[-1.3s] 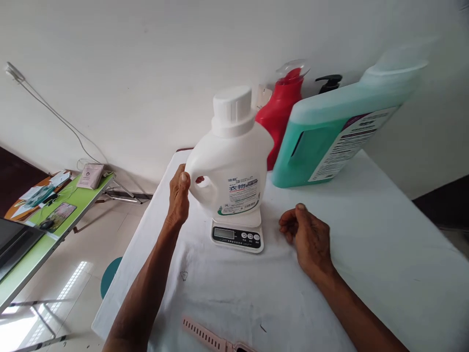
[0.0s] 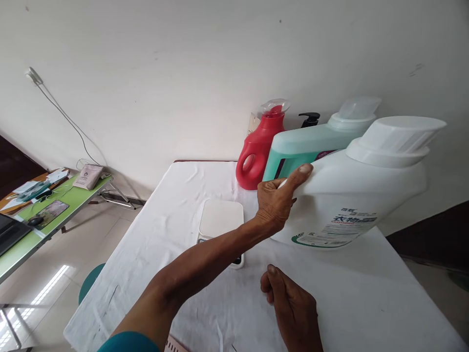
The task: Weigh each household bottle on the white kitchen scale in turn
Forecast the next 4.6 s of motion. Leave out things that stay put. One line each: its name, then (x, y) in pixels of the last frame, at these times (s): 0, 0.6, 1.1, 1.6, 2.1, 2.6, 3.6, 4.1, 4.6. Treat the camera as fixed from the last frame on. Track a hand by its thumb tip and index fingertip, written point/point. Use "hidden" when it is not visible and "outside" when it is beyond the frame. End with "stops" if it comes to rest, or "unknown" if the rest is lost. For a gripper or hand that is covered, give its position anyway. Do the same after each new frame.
white detergent jug: (350, 194) (332, 196) stops
red detergent bottle: (261, 149) (261, 149) (244, 150) (233, 150) (207, 154) (221, 181) (223, 185) (227, 183) (227, 183)
left hand: (304, 162)/(275, 194) (292, 163)/(274, 188) unknown
right hand: (268, 266)/(269, 296) (268, 262)/(269, 293) (272, 260)/(270, 291) (274, 259)/(273, 290) (273, 258)/(272, 287) (273, 258)/(272, 287) (271, 257)/(270, 287) (270, 256)/(269, 282) (270, 255)/(269, 281)

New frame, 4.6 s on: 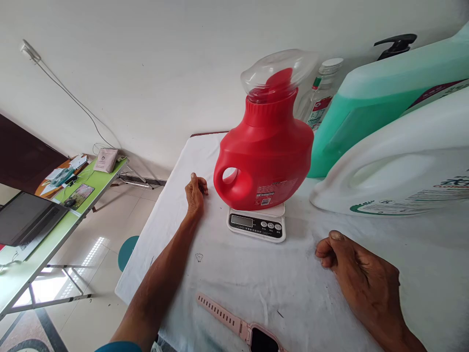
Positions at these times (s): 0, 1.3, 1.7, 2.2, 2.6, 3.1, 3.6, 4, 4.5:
red detergent bottle: (265, 152) (229, 126) (203, 118) stops
beige squeeze tube: (274, 96) (274, 96) (274, 96) (274, 96) (274, 96) (273, 103) (270, 97) (272, 146) (265, 151)
left hand: (192, 170)/(206, 186) (209, 115)/(200, 145) (189, 104)/(185, 132) (187, 107)/(185, 131) (194, 100)/(180, 106) (288, 93)/(275, 95) (279, 84)/(242, 110) (280, 129)/(239, 162) (257, 145)/(257, 164)

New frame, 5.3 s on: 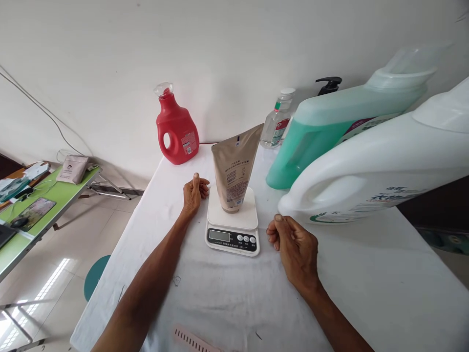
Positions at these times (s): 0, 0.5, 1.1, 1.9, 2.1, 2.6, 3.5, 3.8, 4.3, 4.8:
beige squeeze tube: (234, 169) (234, 169) (234, 169) (214, 121) (208, 118) (209, 116) (213, 105) stops
translucent bottle of green liquid: (333, 125) (333, 125) (333, 125) (333, 125) (333, 125) (333, 125) (321, 119) (284, 114) (238, 155) (233, 161)
left hand: (196, 169)/(207, 189) (199, 168)/(206, 189) (214, 184)/(211, 161) (224, 138)/(216, 140) (215, 130)/(210, 131) (216, 130)/(205, 129) (335, 110)/(290, 135) (297, 97)/(255, 128) (234, 146)/(202, 172) (225, 162)/(196, 183)

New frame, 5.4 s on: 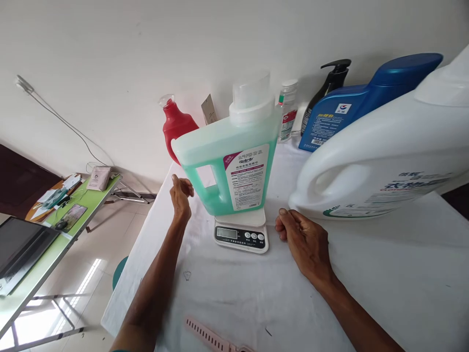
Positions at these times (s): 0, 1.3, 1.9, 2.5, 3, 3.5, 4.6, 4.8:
white detergent jug: (392, 156) (392, 156) (392, 156) (392, 156) (392, 156) (392, 156) (364, 124) (307, 121)
translucent bottle of green liquid: (233, 159) (233, 159) (233, 163) (223, 121) (217, 127) hidden (198, 115) (198, 115)

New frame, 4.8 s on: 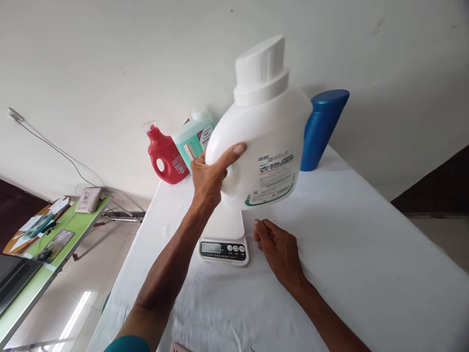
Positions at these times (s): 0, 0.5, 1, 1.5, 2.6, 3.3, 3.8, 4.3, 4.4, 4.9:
white detergent jug: (260, 145) (205, 184) (205, 182) (204, 183) (204, 183) (194, 176) (162, 171) (166, 171) stops
left hand: (240, 136)/(231, 155) (185, 182)/(170, 202) (182, 184)/(175, 202) (168, 194)/(173, 212) (167, 199)/(175, 210) (174, 176)/(170, 193) (150, 167)/(149, 182) (148, 168)/(152, 186) (147, 169)/(152, 187) (171, 152)/(156, 149)

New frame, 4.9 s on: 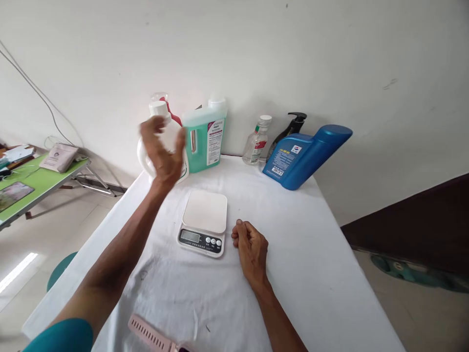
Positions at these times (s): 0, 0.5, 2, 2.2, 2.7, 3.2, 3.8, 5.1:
small clear bottle with white cap: (257, 142) (257, 142) hidden (204, 184) (204, 182) (204, 182) (204, 182) hidden
left hand: (184, 129)/(166, 121) (287, 124)/(268, 108) unknown

